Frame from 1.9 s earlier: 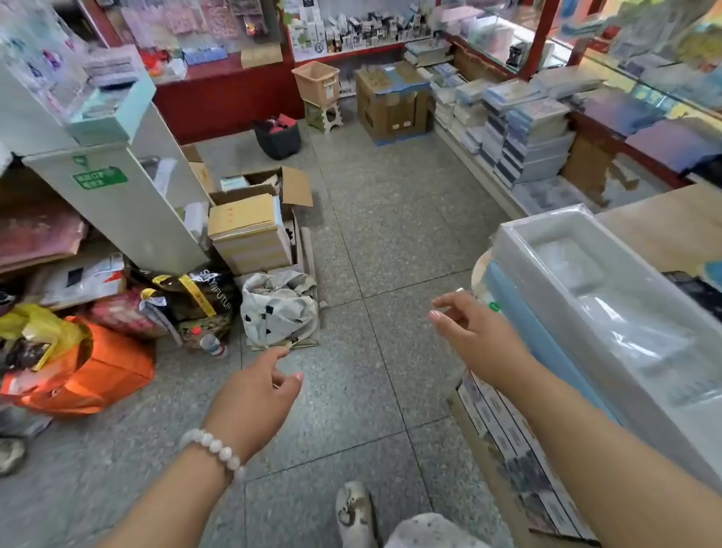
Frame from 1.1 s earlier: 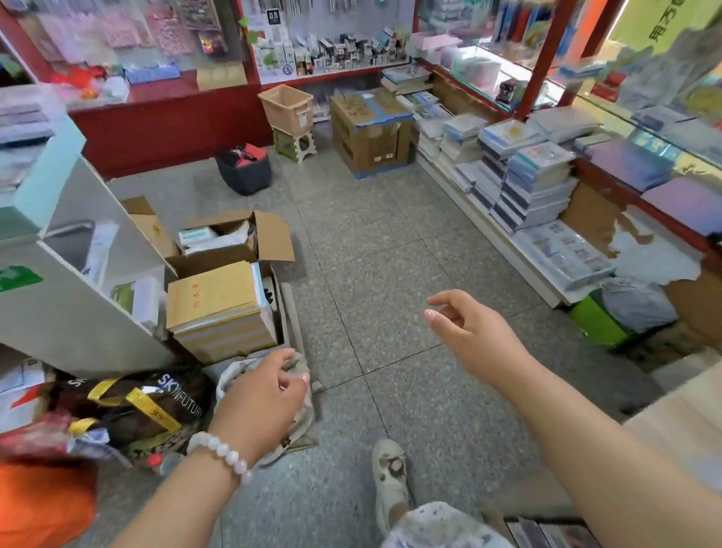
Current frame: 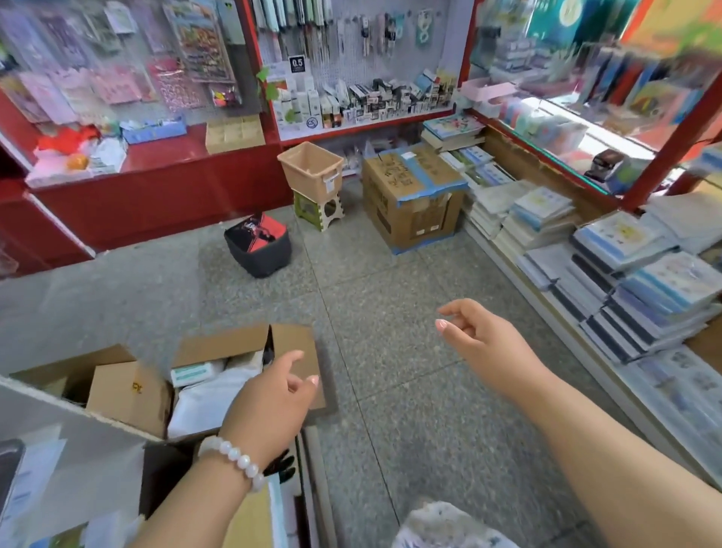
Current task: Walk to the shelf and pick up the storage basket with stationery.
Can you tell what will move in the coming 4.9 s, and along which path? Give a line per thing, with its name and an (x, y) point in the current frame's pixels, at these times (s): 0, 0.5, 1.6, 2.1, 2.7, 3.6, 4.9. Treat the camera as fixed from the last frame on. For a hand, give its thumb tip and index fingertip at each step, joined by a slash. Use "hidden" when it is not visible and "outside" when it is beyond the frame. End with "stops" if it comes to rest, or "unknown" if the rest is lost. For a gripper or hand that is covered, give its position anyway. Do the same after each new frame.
left hand: (315, 369)/(305, 344) (317, 213)/(307, 207) (275, 97)/(270, 97) (272, 71)/(267, 73) (271, 61)/(270, 62) (304, 69)/(307, 72) (308, 146)/(312, 144)
right hand: (439, 319)/(437, 315) (406, 168)/(405, 172) (321, 77)/(321, 79) (311, 55)/(312, 59) (302, 46)/(305, 53) (325, 57)/(329, 63) (315, 145)/(320, 148)

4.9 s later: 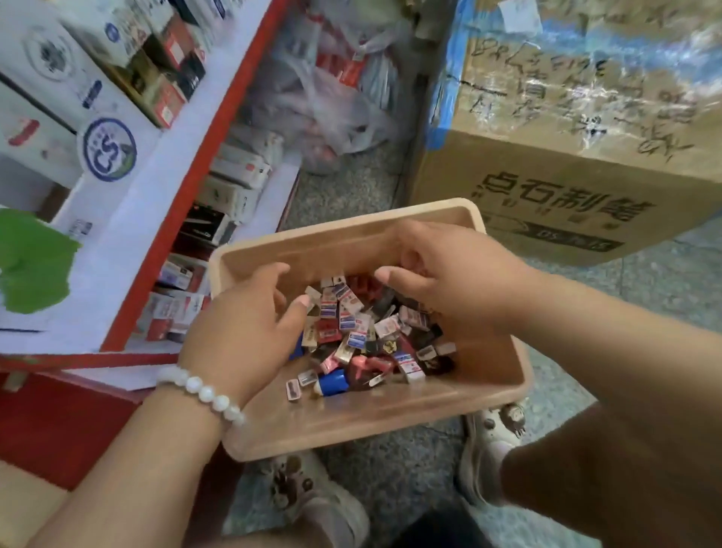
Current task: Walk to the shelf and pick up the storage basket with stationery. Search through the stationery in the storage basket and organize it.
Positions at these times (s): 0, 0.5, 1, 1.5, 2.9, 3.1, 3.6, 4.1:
beige plastic storage basket: (367, 330) (367, 330) (367, 330) (370, 317) (383, 315) (382, 315) (382, 315) (376, 314)
blue pencil-shaped sharpener: (297, 349) (297, 349) (297, 349) (297, 349) (297, 349) (293, 361) (288, 350) (294, 371)
left hand: (310, 288)/(290, 252) (331, 306)/(311, 271) (309, 374)/(280, 331) (265, 367)/(248, 338) (254, 318)/(243, 293) (242, 317)/(253, 298) (233, 322)/(251, 301) (232, 320)/(251, 302)
right hand: (374, 268)/(390, 251) (352, 278)/(376, 274) (383, 323)/(404, 300) (386, 327)/(411, 310) (302, 365)/(306, 356) (291, 360)/(292, 346) (292, 365)/(288, 334) (333, 310)/(336, 315)

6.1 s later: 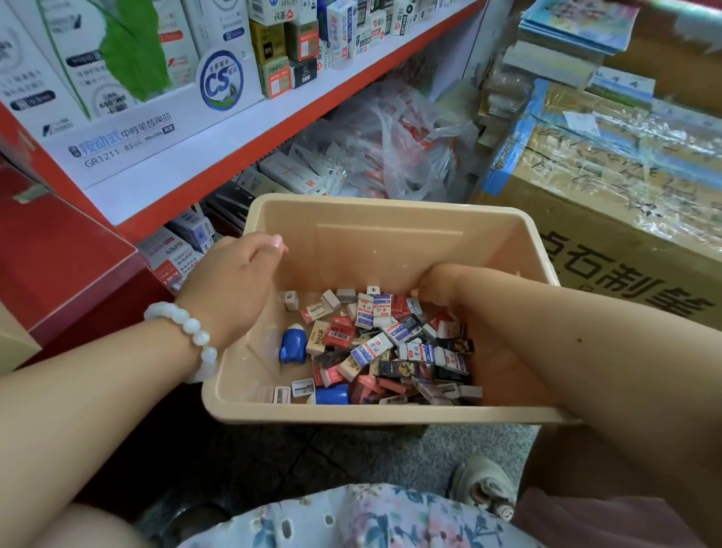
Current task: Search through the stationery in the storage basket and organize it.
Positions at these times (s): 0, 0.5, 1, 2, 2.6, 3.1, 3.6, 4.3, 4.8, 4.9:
small white pencil sharpener: hidden hidden (419, 297) hidden hidden (290, 328) stops

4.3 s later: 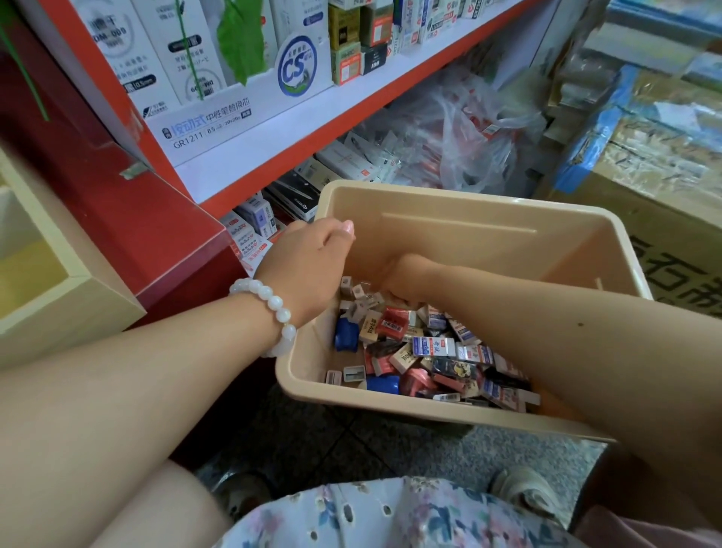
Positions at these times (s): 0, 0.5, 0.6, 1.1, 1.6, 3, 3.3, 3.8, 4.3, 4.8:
right hand: (374, 284)/(379, 294) (371, 294)/(374, 307) (367, 285)/(367, 297) (352, 283)/(354, 309) (359, 266)/(364, 308) (418, 308)/(421, 361) (414, 322)/(435, 365) unknown

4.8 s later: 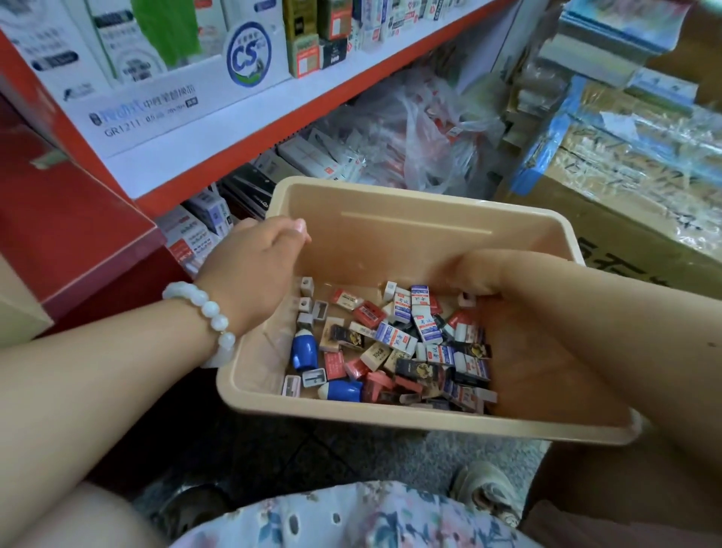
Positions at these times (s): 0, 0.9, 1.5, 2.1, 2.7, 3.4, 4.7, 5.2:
black rectangular eraser: (347, 337) (347, 337) (347, 337) (347, 337) (347, 337) (353, 351) stops
right hand: (442, 295)/(437, 295) (368, 292)/(372, 296) (363, 240)/(346, 257) (373, 261)/(383, 295) (364, 294)/(389, 326) (351, 310)/(368, 334) (396, 294)/(454, 349) (404, 258)/(423, 311)

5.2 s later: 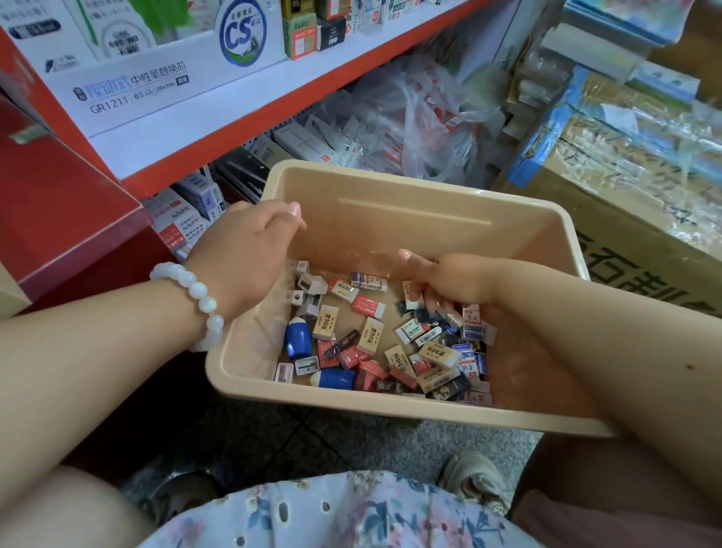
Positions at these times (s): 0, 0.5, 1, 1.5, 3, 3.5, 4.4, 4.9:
red translucent pencil sharpener: (370, 375) (370, 375) (370, 375) (370, 375) (369, 377) (335, 342) (298, 373) (298, 373)
right hand: (399, 248)/(417, 302) (406, 252)/(446, 309) (343, 321)/(342, 328) (342, 329)/(359, 350) (336, 359)/(346, 384) (319, 287)/(313, 337) (352, 290)/(367, 358) (378, 341)/(431, 378)

